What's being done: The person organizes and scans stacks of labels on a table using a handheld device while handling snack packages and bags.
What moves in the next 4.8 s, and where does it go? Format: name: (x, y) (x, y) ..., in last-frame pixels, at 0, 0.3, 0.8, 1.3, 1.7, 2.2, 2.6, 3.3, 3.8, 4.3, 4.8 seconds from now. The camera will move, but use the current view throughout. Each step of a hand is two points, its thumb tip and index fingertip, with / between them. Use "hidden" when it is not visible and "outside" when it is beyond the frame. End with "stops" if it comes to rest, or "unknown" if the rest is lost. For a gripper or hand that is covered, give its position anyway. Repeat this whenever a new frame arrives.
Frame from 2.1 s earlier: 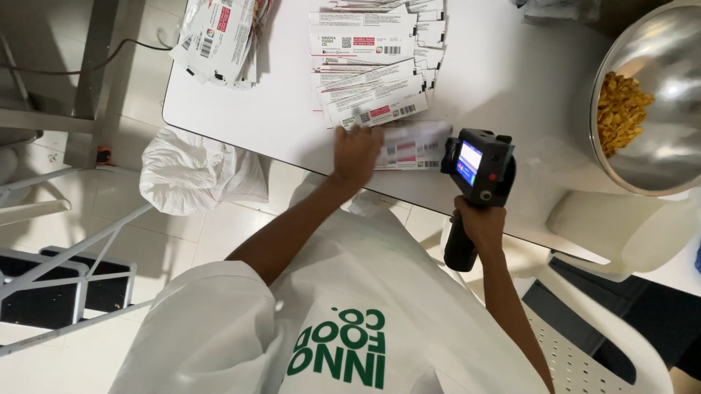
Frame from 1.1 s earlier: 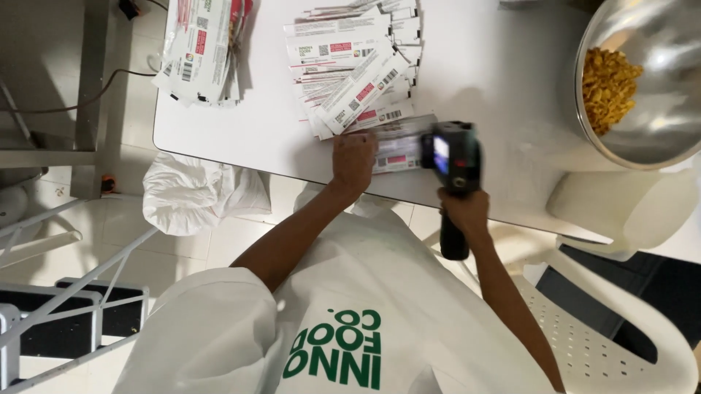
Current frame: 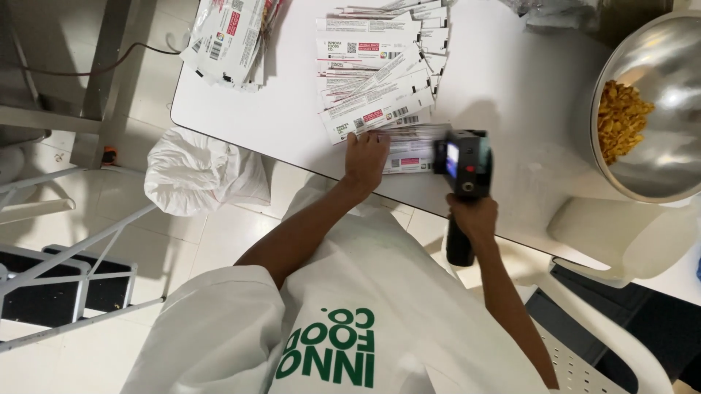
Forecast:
black handheld inkjet printer: (467, 173) (456, 173) (479, 172) (483, 172) (449, 170) (436, 172) (447, 170) (472, 181) (473, 175) (469, 175) (455, 173)
fanned pile of white printed packets: (381, 66) (381, 66) (381, 66) (381, 66) (381, 66) (381, 66) (381, 66) (390, 40) (389, 59) stops
white printed packet: hidden (403, 153) (399, 127) (385, 113) (385, 113) (385, 113) (385, 113) hidden hidden hidden hidden
left hand: (377, 154)/(382, 146) (379, 158)/(382, 151) (369, 129)/(369, 123) (370, 154)/(377, 152) (380, 148)/(380, 142) (380, 158)/(383, 144) (380, 154)/(383, 149) (369, 72)/(381, 50) (385, 159)/(388, 145) (383, 156)/(387, 149) (379, 157)/(383, 152)
right hand: (450, 199)/(456, 204) (438, 202)/(442, 205) (455, 200)/(459, 205) (457, 201)/(461, 206) (438, 198)/(442, 202) (424, 201)/(433, 203) (434, 198)/(439, 202) (451, 208)/(457, 209) (454, 202)/(458, 208) (450, 202)/(457, 208) (439, 201)/(446, 206)

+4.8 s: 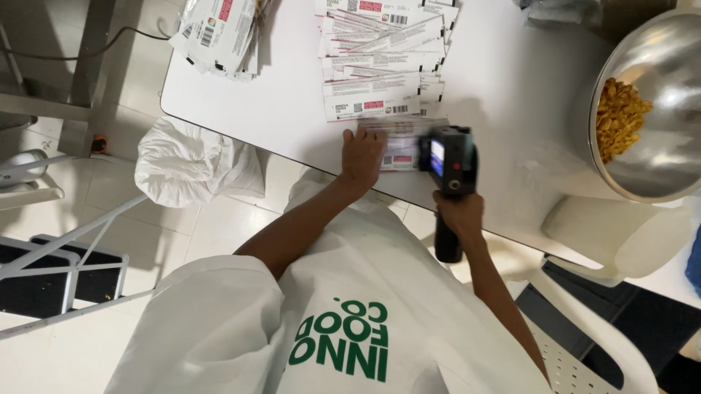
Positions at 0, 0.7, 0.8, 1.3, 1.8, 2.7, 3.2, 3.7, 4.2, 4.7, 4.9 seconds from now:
black handheld inkjet printer: (451, 169) (468, 169) (448, 168) (453, 170) (465, 170) (464, 170) (456, 169) (455, 168) (448, 171) (444, 166) (482, 167)
white printed packet: hidden (395, 122) (385, 98) hidden hidden hidden hidden hidden hidden hidden hidden
white printed packet: hidden hidden (392, 154) (388, 108) hidden hidden hidden hidden hidden hidden hidden
white printed packet: hidden hidden hidden (397, 155) (397, 113) hidden hidden hidden hidden hidden hidden
left hand: (374, 150)/(379, 145) (362, 130)/(364, 118) (366, 132)/(369, 115) (360, 132)/(364, 116) (355, 123)/(358, 117) (377, 153)/(382, 146) (376, 152)/(380, 143) (374, 136)/(378, 137) (374, 158)/(378, 150) (373, 143)/(377, 141) (371, 145)/(377, 146)
right hand: (435, 196)/(441, 202) (446, 197)/(451, 202) (431, 199)/(435, 202) (433, 200)/(438, 205) (443, 197)/(448, 201) (448, 197)/(454, 202) (445, 197)/(452, 199) (441, 195)/(446, 201) (435, 198)/(439, 203) (434, 195)/(438, 198) (458, 195)/(461, 201)

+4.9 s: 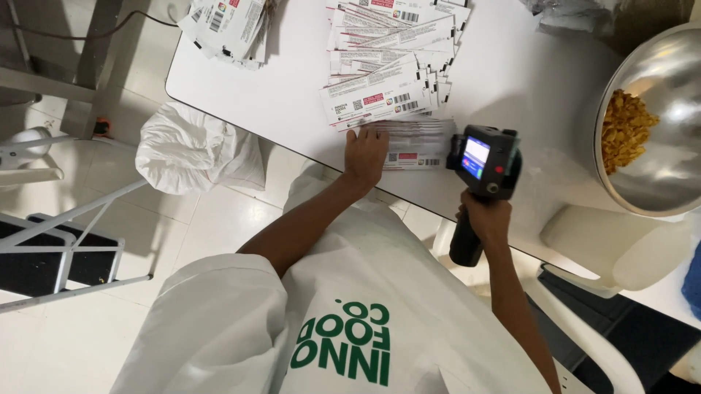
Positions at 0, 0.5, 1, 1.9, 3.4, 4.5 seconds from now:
black handheld inkjet printer: (485, 171) (444, 172) (442, 169) (464, 168) (485, 171) (476, 168)
left hand: (375, 142)/(381, 143) (380, 151)/(384, 142) (381, 141)/(383, 138) (384, 142)/(381, 122) (377, 135)/(379, 123) (369, 131)/(371, 116)
right hand: (460, 197)/(462, 204) (432, 199)/(435, 203) (428, 197)/(433, 200) (444, 196)/(449, 200) (460, 199)/(463, 204) (455, 197)/(462, 201)

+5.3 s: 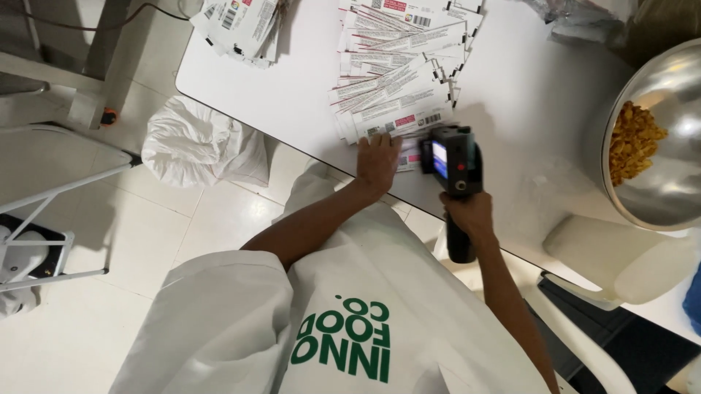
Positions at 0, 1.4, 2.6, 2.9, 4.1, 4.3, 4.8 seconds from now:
white printed packet: hidden hidden hidden hidden hidden (409, 154) (393, 76)
left hand: (390, 156)/(395, 145) (384, 157)/(387, 147) (383, 156)/(390, 146) (382, 124)/(387, 116) (391, 156)/(396, 137) (387, 158)/(395, 148) (391, 139)/(393, 125)
right hand: (442, 198)/(449, 201) (425, 204)/(428, 209) (437, 203)/(440, 208) stops

